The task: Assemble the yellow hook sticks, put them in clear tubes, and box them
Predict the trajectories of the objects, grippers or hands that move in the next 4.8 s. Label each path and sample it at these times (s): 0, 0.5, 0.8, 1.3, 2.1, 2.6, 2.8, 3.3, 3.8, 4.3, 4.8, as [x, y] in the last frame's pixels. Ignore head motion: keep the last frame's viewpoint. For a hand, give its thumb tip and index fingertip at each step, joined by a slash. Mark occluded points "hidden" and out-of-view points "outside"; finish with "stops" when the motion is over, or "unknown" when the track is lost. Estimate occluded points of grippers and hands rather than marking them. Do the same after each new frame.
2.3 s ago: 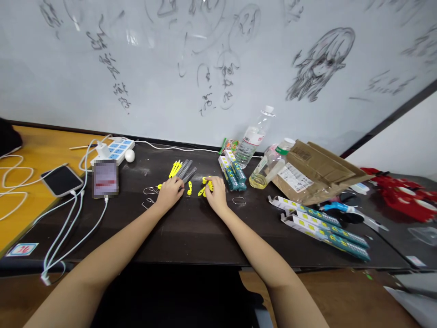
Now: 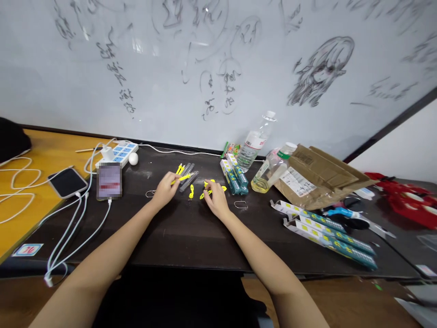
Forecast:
yellow hook stick: [182, 179] [191, 188] [192, 191] [194, 189] [191, 193] [188, 190] [189, 189] [189, 190] [188, 189] [194, 195] [195, 197]
yellow ring cap: [206, 185] [198, 188] [196, 191] hidden hidden hidden hidden hidden hidden hidden hidden
left hand: [178, 180]/[181, 179] [187, 189]/[191, 188] [190, 192]/[193, 191] [191, 191]/[191, 192] [195, 192]/[192, 196] [190, 188]/[189, 192] [190, 189]/[189, 192] [191, 190]/[190, 192] [186, 192]/[189, 192] [191, 197]/[194, 197] [192, 199]/[195, 200]
right hand: [206, 192]/[204, 183] [204, 192]/[201, 190] [202, 194]/[198, 192] [209, 190]/[206, 190] [221, 184]/[218, 184] [203, 196]/[200, 196] [196, 202]/[193, 203] [222, 184]/[219, 184] [214, 191]/[212, 190] [216, 191]/[212, 191] [220, 198]/[224, 198]

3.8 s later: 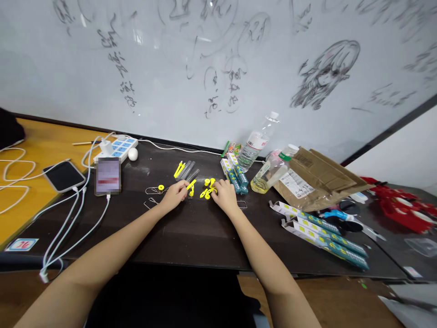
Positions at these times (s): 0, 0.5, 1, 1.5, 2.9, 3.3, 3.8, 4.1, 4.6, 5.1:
yellow hook stick: [189, 187] [194, 193] [196, 196] [197, 197] [198, 199] [178, 171] [213, 222] [210, 213] [196, 201] [198, 187]
left hand: [187, 190]/[190, 190] [192, 195]/[194, 196] [192, 197]/[195, 198] [193, 200]/[198, 200] [199, 201]/[197, 204] [179, 176]/[183, 174] [209, 219]/[215, 215] [205, 210]/[210, 206] [200, 201]/[200, 204] [192, 184]/[192, 182]
right hand: [214, 190]/[212, 189] [216, 190]/[212, 190] [220, 197]/[224, 197] [204, 199]/[204, 194] [202, 202]/[198, 197] [204, 201]/[199, 198] unknown

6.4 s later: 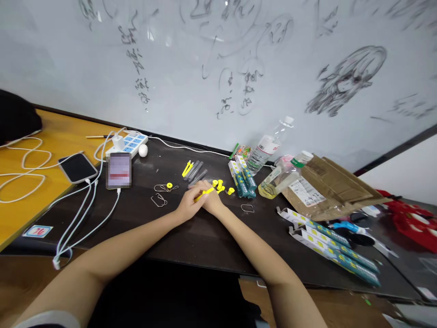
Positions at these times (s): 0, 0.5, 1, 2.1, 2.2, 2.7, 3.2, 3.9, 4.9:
yellow hook stick: [206, 192] [199, 188] [193, 184] [202, 207] [202, 208] [200, 209] [200, 207] [199, 211] [199, 211]

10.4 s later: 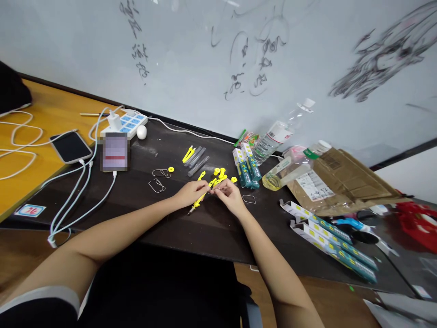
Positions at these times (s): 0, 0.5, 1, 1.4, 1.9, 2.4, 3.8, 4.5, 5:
yellow hook stick: [200, 200] [205, 192] [205, 194] [208, 194] [208, 195] [207, 193] [204, 187] [205, 180] [202, 175]
yellow ring cap: [196, 204] hidden hidden hidden hidden hidden [195, 189] [197, 171] [196, 166]
left hand: [211, 188]/[209, 195] [211, 191]/[207, 196] [208, 196]/[207, 200] [209, 196]/[207, 201] [209, 197]/[205, 204] [208, 195]/[205, 204] [207, 176]/[217, 182] [204, 173]/[207, 175] [202, 170]/[204, 162]
right hand: [215, 190]/[220, 191] [214, 193]/[214, 195] [212, 196]/[213, 198] [213, 196]/[216, 199] [213, 196]/[216, 198] [212, 194]/[215, 196] [213, 191]/[213, 192] [209, 190]/[210, 194] [207, 192]/[204, 198]

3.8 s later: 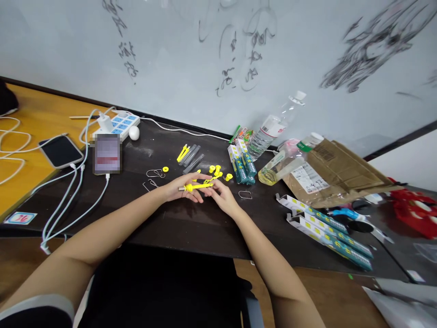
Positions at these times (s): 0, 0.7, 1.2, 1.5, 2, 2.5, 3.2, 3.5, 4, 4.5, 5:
yellow hook stick: [199, 186] [200, 178] [196, 174] [197, 179] [194, 178] [197, 184] [192, 177] [193, 180] [191, 177] [192, 176] [192, 171]
yellow ring cap: [189, 188] [191, 170] [190, 165] [193, 171] [196, 190] [197, 195] [195, 188] [195, 190] [193, 188] [195, 186] [195, 183]
left hand: [200, 174]/[212, 179] [198, 171]/[201, 174] [195, 168]/[198, 161] [192, 164]/[199, 163] [192, 163]/[201, 162] [197, 168]/[207, 168] [193, 163]/[198, 157] stops
right hand: [208, 189]/[208, 190] [203, 188]/[205, 193] [201, 190]/[199, 197] [199, 193]/[194, 195] [200, 195]/[195, 191] [200, 194]/[194, 199] [194, 201]/[194, 204] [193, 202]/[193, 205] [196, 198]/[197, 204] [197, 194]/[196, 204] [198, 193]/[195, 202]

